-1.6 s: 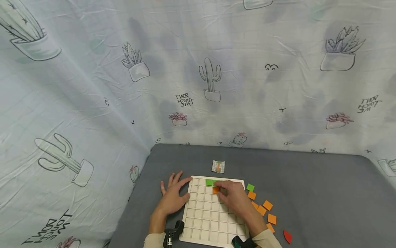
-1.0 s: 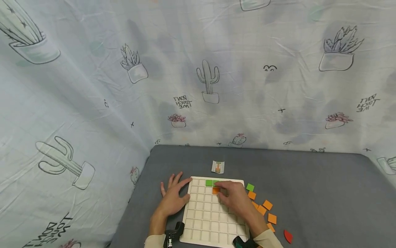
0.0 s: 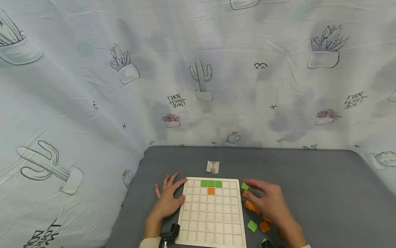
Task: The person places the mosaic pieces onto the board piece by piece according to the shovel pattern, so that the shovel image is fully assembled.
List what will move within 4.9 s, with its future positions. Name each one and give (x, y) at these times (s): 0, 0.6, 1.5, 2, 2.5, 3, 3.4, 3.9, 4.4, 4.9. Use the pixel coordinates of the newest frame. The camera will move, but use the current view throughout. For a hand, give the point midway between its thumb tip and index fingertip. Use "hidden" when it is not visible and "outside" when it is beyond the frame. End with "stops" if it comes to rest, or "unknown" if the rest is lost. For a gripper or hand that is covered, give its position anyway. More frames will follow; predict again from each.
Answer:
orange square mosaic tile: (267, 218) (267, 218) (267, 218) (267, 218) (267, 218) (267, 215) (268, 213) (258, 200) (243, 190) (229, 188)
right hand: (244, 189) (268, 203) (267, 215) (266, 218) (264, 218) (265, 216) (267, 213) (257, 202) (244, 191) (230, 188)

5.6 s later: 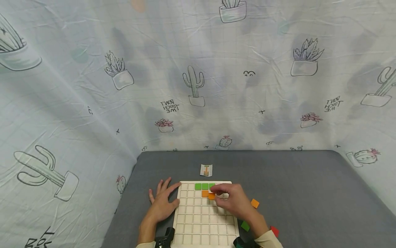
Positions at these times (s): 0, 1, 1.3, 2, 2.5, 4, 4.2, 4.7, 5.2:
orange square mosaic tile: (212, 196) (206, 201) stops
right hand: (211, 197) (204, 201) (202, 201) (202, 203) (214, 204) (257, 204) (256, 204) (254, 206) (254, 207)

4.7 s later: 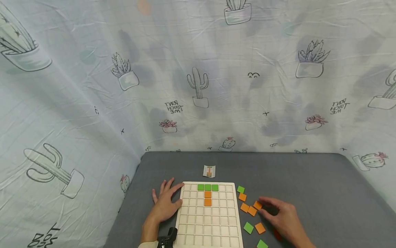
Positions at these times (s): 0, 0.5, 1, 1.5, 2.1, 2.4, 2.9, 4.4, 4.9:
orange square mosaic tile: (257, 205) (257, 206) (258, 205) (257, 204) (237, 201) (228, 201) (217, 204) (207, 210) (207, 211)
right hand: (257, 207) (257, 208) (257, 208) (257, 205) (237, 203) (229, 202) (216, 205) (204, 212) (208, 211)

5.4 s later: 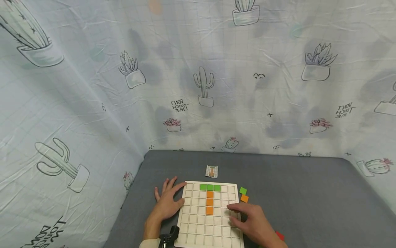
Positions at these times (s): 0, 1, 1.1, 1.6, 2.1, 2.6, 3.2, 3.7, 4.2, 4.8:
orange square mosaic tile: (262, 230) (262, 230) (262, 230) (262, 231) (263, 227) (255, 220) (234, 211) (223, 215) (214, 218) (211, 222)
right hand: (226, 215) (259, 230) (260, 231) (261, 232) (262, 229) (255, 221) (233, 212) (222, 215) (213, 221) (208, 224)

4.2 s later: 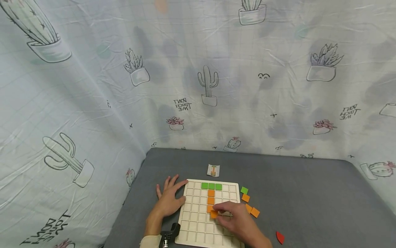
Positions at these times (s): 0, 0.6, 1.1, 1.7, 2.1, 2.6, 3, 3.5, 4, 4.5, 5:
orange square mosaic tile: (255, 212) (255, 212) (255, 212) (255, 212) (255, 212) (255, 212) (255, 212) (254, 213) (255, 212) (250, 210) (234, 210)
right hand: (212, 216) (208, 220) (207, 220) (214, 215) (228, 214) (249, 213) (253, 214) (253, 215) (254, 214) (250, 212) (234, 211)

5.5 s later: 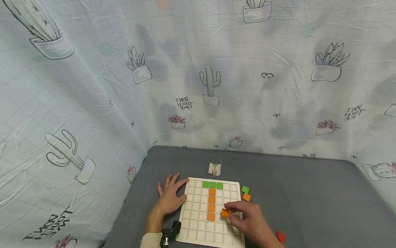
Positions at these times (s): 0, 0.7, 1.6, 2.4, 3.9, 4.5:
orange square mosaic tile: (226, 213) (220, 217) stops
right hand: (225, 214) (217, 219) (216, 219) (235, 214) (248, 210) (247, 210)

